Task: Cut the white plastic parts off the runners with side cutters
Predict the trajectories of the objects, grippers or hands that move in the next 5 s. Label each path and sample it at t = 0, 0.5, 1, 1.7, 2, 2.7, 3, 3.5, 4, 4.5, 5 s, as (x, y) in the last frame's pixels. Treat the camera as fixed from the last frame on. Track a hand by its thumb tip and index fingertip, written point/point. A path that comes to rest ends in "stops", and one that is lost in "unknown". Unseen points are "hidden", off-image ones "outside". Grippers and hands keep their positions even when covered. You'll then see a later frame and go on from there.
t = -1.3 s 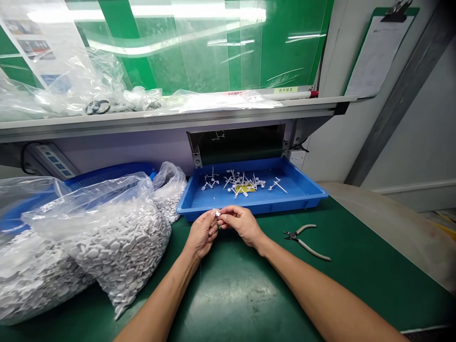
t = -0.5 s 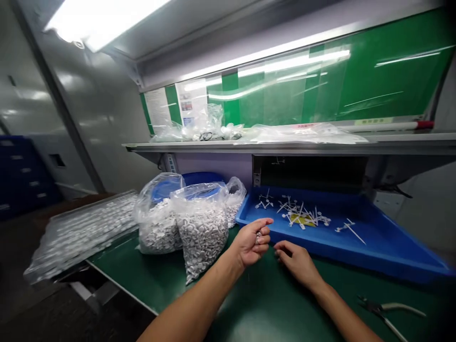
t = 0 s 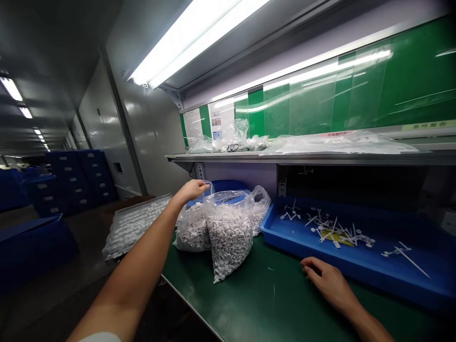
side cutters: outside outside outside (360, 279) (358, 286) (360, 292) (365, 288) (365, 293) (368, 283) (363, 279) (360, 283)
white plastic runner: hidden hidden hidden (335, 274) (349, 290) outside outside outside outside (317, 241) (327, 249)
left hand: (212, 184)/(209, 187) (277, 189)/(276, 190) (331, 218)/(326, 214) (331, 263)/(338, 256) (336, 269)/(346, 265) (336, 273)/(343, 273) (333, 268)/(337, 264) (250, 187)/(251, 184) outside (332, 259)/(331, 256) (338, 267)/(337, 263)
right hand: (308, 268)/(302, 266) (312, 267)/(304, 261) outside/(436, 329) (363, 281)/(358, 280) (359, 289)/(353, 285) (362, 293)/(367, 301) (370, 292)/(367, 292) (367, 296)/(363, 294) (375, 291)/(371, 286) (367, 286)/(359, 278) (361, 287)/(354, 280)

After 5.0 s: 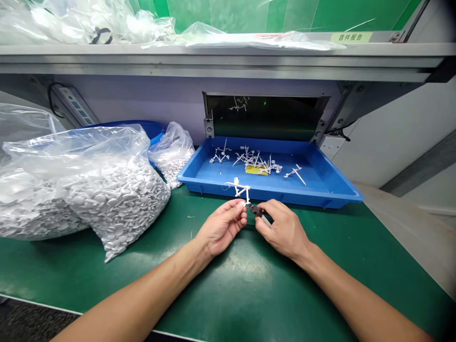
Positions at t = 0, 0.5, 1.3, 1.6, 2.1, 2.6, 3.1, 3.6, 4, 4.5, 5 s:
side cutters: (260, 213) (260, 213) (265, 217) (260, 221) (260, 218) (266, 207) (264, 207) (264, 206) (264, 206) (263, 208) (282, 200)
white plastic runner: (240, 190) (241, 190) (201, 205) (180, 213) (219, 204) (256, 196) (255, 187) (256, 186) (257, 186) (258, 188) (275, 210)
left hand: (244, 207)/(244, 203) (245, 208)/(245, 204) (225, 189)/(226, 189) (168, 119)/(170, 120) (204, 206)/(207, 209) (246, 191)/(247, 189) (250, 200)/(250, 197) (251, 200)/(251, 199) (252, 200)/(252, 199) (251, 203)/(252, 201) (256, 203)/(255, 201)
right hand: (260, 217)/(256, 213) (261, 217)/(257, 214) (265, 220)/(265, 224) (264, 223)/(263, 226) (265, 222)/(261, 221) (266, 210)/(262, 208) (265, 212)/(262, 209) (266, 212)/(262, 208) (267, 212)/(262, 208) (267, 212)/(263, 211) (281, 210)/(282, 215)

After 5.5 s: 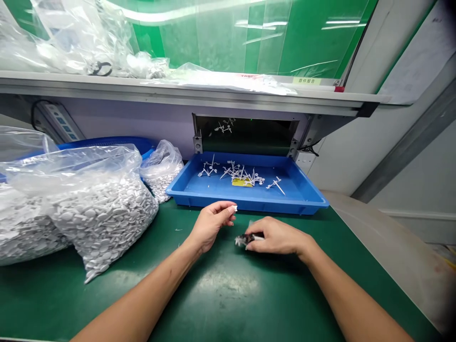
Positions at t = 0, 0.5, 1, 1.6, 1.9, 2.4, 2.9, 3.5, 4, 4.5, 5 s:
side cutters: (249, 238) (261, 223) (286, 251) (290, 195) (252, 221) (250, 224) (251, 226) (257, 222) (255, 248) (249, 225) (250, 229)
white plastic runner: (241, 239) (241, 233) (282, 233) (279, 183) hidden hidden hidden hidden hidden hidden hidden
white plastic runner: hidden hidden hidden (254, 172) (235, 198) (238, 203) (239, 206) (230, 217) (231, 215) (231, 207) (229, 210)
white plastic runner: hidden hidden hidden (256, 165) (235, 189) (239, 196) (241, 199) (242, 211) (242, 207) (237, 208) (237, 211)
small rectangular white plastic part: (235, 208) (219, 215) (209, 229) stops
small rectangular white plastic part: hidden hidden hidden hidden hidden (233, 219) (236, 221) (219, 237) stops
left hand: (237, 208)/(236, 206) (222, 217)/(225, 218) (242, 182)/(241, 184) (259, 181)/(255, 186) (235, 212)/(236, 211) (235, 219)/(239, 218) (236, 222)/(241, 222) (222, 242)/(215, 240) (231, 227)/(231, 229) (236, 222)/(237, 222) (236, 225)/(239, 225)
right hand: (256, 248)/(253, 247) (261, 234)/(250, 231) (298, 256)/(287, 255) (292, 200)/(290, 201) (252, 225)/(254, 225) (250, 226)/(248, 224) (251, 227)/(249, 228) (263, 227)/(266, 231) (264, 252)/(269, 254) (253, 230)/(252, 232) (254, 233)/(257, 238)

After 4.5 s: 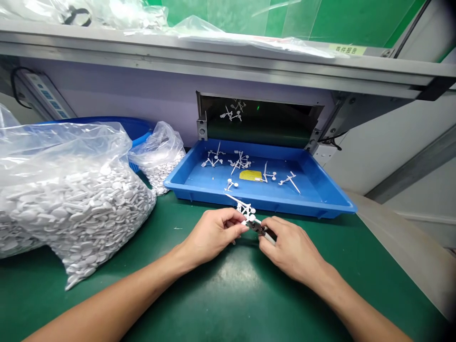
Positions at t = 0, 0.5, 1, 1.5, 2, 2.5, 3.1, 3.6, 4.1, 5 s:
side cutters: (262, 230) (262, 234) (275, 250) (273, 249) (291, 216) (287, 203) (274, 208) (281, 205) (281, 216) (267, 219)
white plastic runner: (242, 208) (238, 211) (253, 234) (253, 234) (261, 230) (255, 217) (263, 235) (262, 225) (257, 213) (272, 227)
white plastic runner: (248, 209) (247, 212) (257, 220) (257, 220) (258, 217) (260, 214) (270, 237) (270, 224) (276, 219) (288, 233)
small round white plastic part: hidden (245, 228) (235, 208) hidden hidden hidden hidden hidden hidden hidden
left hand: (248, 228)/(248, 227) (247, 231)/(250, 231) (232, 208)/(232, 207) (183, 130)/(177, 132) (269, 217)/(264, 214) (268, 205)/(260, 197) (264, 218)/(264, 210) (269, 242)/(258, 246) (264, 212)/(260, 206) (265, 220)/(260, 216)
right hand: (267, 237)/(266, 239) (268, 240)/(272, 246) (284, 262)/(288, 264) (288, 261)/(290, 263) (299, 234)/(301, 238) (286, 218)/(281, 219) (272, 215)/(268, 217) (278, 211)/(275, 204) (280, 220)/(275, 215) (274, 228)/(277, 234)

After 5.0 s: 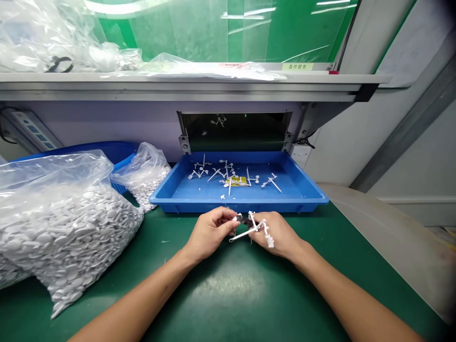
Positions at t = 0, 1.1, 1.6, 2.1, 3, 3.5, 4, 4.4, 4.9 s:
side cutters: (247, 221) (265, 214) (261, 209) (254, 215) (253, 228) (251, 230) (260, 215) (224, 249) (395, 155)
white plastic runner: (251, 228) (249, 219) (253, 225) (250, 235) (232, 210) (235, 212) (220, 236) (219, 229) (337, 158)
white plastic runner: (265, 232) (257, 227) (261, 229) (243, 223) stops
small rectangular white plastic part: hidden hidden hidden hidden (233, 224) (234, 228) (202, 230) (190, 246) (190, 246)
right hand: (254, 230)/(257, 234) (263, 224)/(256, 214) (260, 224)/(257, 227) (255, 231)/(253, 238) (255, 235)/(255, 234) (254, 235)/(255, 235) (262, 223)/(267, 229) (230, 255)/(218, 235) (350, 166)/(347, 161)

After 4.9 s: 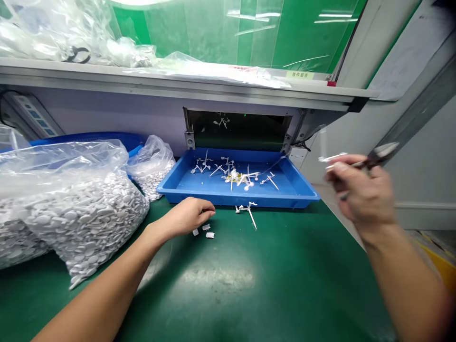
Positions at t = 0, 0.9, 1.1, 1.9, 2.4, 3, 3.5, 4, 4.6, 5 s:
side cutters: (374, 159) (392, 102) (405, 101) (349, 186) (246, 198) (245, 219) (245, 220) (246, 221) (245, 227) (249, 210)
white plastic runner: (330, 159) (318, 122) (330, 125) hidden hidden hidden hidden hidden hidden hidden
white plastic runner: (248, 211) (251, 211) (246, 211) (240, 206) (232, 196) (235, 198) (236, 201) (237, 202) (242, 204) (242, 204)
small rectangular white plastic part: hidden hidden hidden hidden hidden (226, 212) (229, 215) (228, 216) (231, 223) hidden
left hand: (215, 212)/(215, 217) (251, 206)/(246, 198) (240, 206)/(236, 210) (241, 205)/(240, 198) (232, 217)/(237, 217) (231, 215)/(235, 212) (232, 217)/(238, 214) (233, 218)/(238, 213) (235, 225)/(241, 223) (220, 225)/(221, 220)
right hand: (340, 166)/(338, 162) (346, 130)/(337, 128) (355, 127)/(348, 123) (335, 193)/(331, 193) (236, 203)/(239, 210) (248, 224)/(245, 222) (247, 225)/(244, 222) (247, 224)/(244, 222) (252, 231)/(257, 236) (248, 216)/(241, 208)

